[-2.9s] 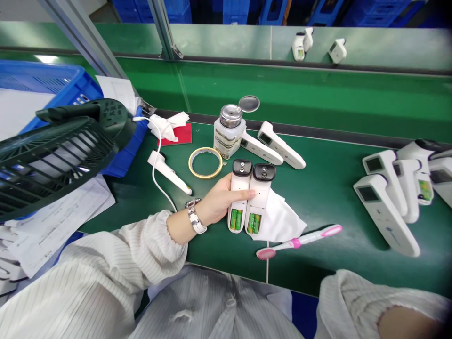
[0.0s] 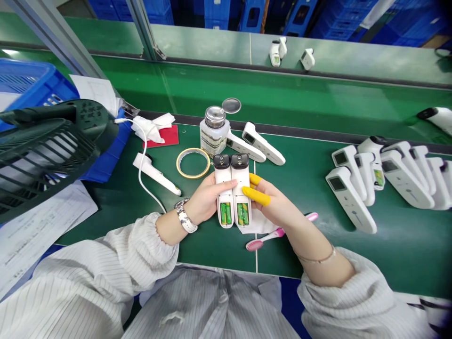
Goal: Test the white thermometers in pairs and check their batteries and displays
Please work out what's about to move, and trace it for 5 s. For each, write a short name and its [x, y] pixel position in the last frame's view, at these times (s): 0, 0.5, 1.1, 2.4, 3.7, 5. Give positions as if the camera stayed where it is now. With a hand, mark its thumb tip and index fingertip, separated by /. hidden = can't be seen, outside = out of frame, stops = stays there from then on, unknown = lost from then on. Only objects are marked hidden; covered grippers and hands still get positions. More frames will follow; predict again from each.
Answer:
white infrared thermometer: [224, 191] [225, 192] [225, 191] [239, 193] [316, 227] hidden
white infrared thermometer: [242, 190] [241, 191] [243, 192] [274, 179] [336, 234] hidden
left hand: [239, 181]/[241, 171] [239, 181]/[241, 173] [224, 165]/[240, 165] [238, 183]/[236, 168] [245, 234]/[280, 237] unknown
right hand: [242, 188]/[234, 174] [240, 188]/[234, 178] [244, 183]/[234, 176] [271, 176]/[285, 162] [350, 214]/[330, 208] outside

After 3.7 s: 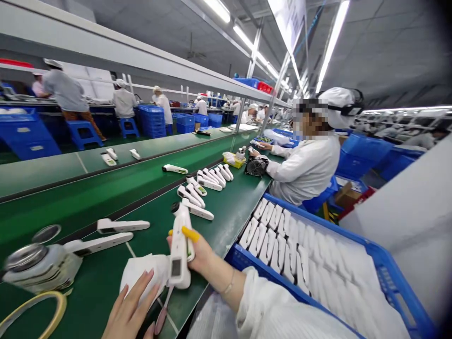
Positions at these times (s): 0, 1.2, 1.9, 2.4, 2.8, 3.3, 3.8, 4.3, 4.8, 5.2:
white infrared thermometer: [175, 169] [175, 169] [133, 181] [88, 211] outside outside outside outside outside outside
white infrared thermometer: [196, 210] [196, 210] [196, 210] [196, 210] [196, 210] [191, 211] [117, 241] [98, 283] [99, 284] [96, 286]
right hand: [184, 226]/[178, 231] [285, 215]/[290, 213] [150, 191]/[151, 186] [138, 209]/[139, 207] [181, 228]/[176, 216] [191, 220]/[196, 205] [122, 252]/[119, 245] [109, 290]/[97, 290] stops

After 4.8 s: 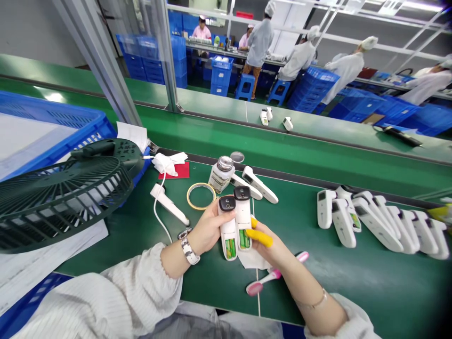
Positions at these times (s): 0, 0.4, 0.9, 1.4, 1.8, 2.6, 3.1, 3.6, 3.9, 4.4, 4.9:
white infrared thermometer: [228, 228] [227, 227] [225, 226] [224, 225] [224, 225] [220, 223] [220, 223] [218, 225] [218, 225] [223, 228] [228, 226]
white infrared thermometer: [244, 218] [242, 219] [240, 221] [240, 222] [240, 222] [252, 212] [248, 222] [253, 223] [252, 222] [245, 239] [216, 241]
white cleaning cloth: [253, 258] [253, 258] [253, 258] [253, 258] [253, 258] [253, 258] [253, 258] [253, 258] [253, 258] [253, 258] [260, 231]
left hand: [236, 212]/[233, 202] [236, 210]/[233, 201] [232, 205]/[232, 197] [229, 202]/[229, 195] [229, 202]/[228, 196] [223, 195]/[228, 197] [220, 196]/[227, 199] [225, 197]/[229, 200] [224, 196]/[231, 203] [228, 205]/[237, 207] [224, 197]/[230, 202]
right hand: [245, 231]/[236, 219] [246, 231]/[236, 220] [243, 232]/[234, 224] [242, 233]/[233, 224] [240, 230]/[232, 222] [248, 224]/[245, 206] [238, 232]/[238, 217] [238, 233]/[239, 220] [239, 233]/[239, 219] [233, 234]/[231, 228] [262, 217]/[267, 220]

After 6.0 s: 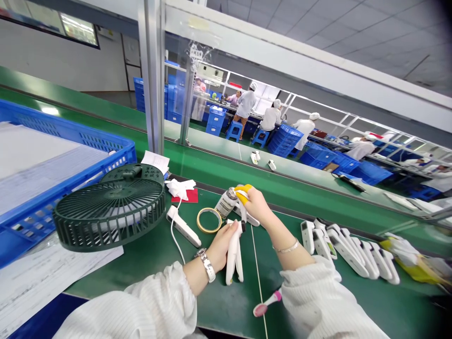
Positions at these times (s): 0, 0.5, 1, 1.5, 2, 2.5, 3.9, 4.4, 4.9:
white infrared thermometer: [232, 253] [232, 253] [231, 259] [233, 274] [234, 277] [237, 277] [241, 276] stops
white infrared thermometer: [239, 255] [240, 255] [240, 258] [243, 266] [242, 245] [249, 281] hidden [260, 288] [259, 284]
white cleaning cloth: [242, 201] [242, 201] [261, 238] [252, 258] [246, 270] [241, 259] [249, 269] [253, 268] [255, 264]
left hand: [237, 221]/[240, 228] [237, 221]/[240, 228] [240, 224]/[241, 229] [238, 222]/[243, 229] [245, 230]/[244, 228] [245, 232]/[244, 229] [243, 236]/[244, 229] stops
right hand: [239, 195]/[235, 195] [238, 195]/[233, 193] [254, 228]/[246, 224] [243, 250]/[234, 248] [240, 269]/[234, 274] [241, 263]/[235, 265] [246, 269]/[239, 273] [248, 270]/[238, 274] [249, 265]/[239, 268]

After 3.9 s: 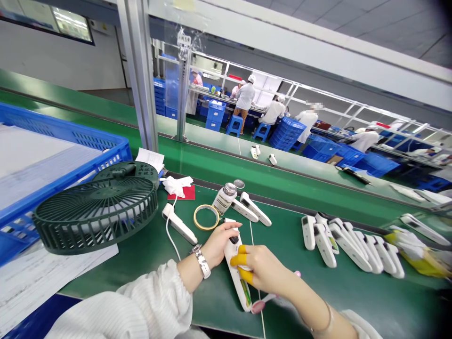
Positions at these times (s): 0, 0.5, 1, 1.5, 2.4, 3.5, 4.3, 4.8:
white infrared thermometer: [237, 273] [238, 273] [237, 272] [238, 272] [244, 264] [233, 261] [237, 252] [227, 244]
white infrared thermometer: hidden [257, 286] [255, 281] [245, 257] [249, 244] [245, 254] [249, 250] [258, 239]
white cleaning cloth: [244, 267] [248, 266] [250, 262] [251, 254] hidden [266, 243] stops
left hand: [240, 233]/[241, 225] [240, 233]/[242, 226] [240, 233]/[242, 226] [241, 233]/[242, 226] [231, 236]/[236, 228] [227, 226]/[226, 212] [247, 237]/[245, 229] [233, 218]/[232, 223]
right hand: [242, 266]/[236, 270] [244, 268]/[235, 271] [246, 262]/[235, 265] [247, 242]/[241, 234] [249, 249]/[240, 235] [240, 266]/[231, 252] [242, 259]/[236, 241] [261, 233]/[248, 234]

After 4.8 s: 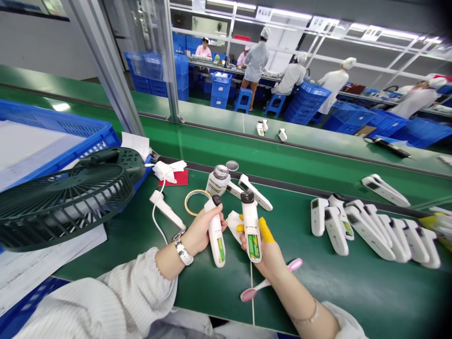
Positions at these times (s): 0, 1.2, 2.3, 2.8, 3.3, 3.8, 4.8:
white infrared thermometer: [251, 227] [240, 231] [241, 236] [239, 236] [235, 236] stops
left hand: [222, 204]/[223, 210] [224, 207]/[224, 206] [226, 210]/[218, 199] [231, 216]/[224, 206] stops
right hand: [254, 220]/[242, 221] [238, 233]/[239, 219] [232, 240]/[230, 223] [234, 234]/[231, 220] [235, 235]/[230, 218] [240, 229]/[232, 218] [240, 235]/[233, 218]

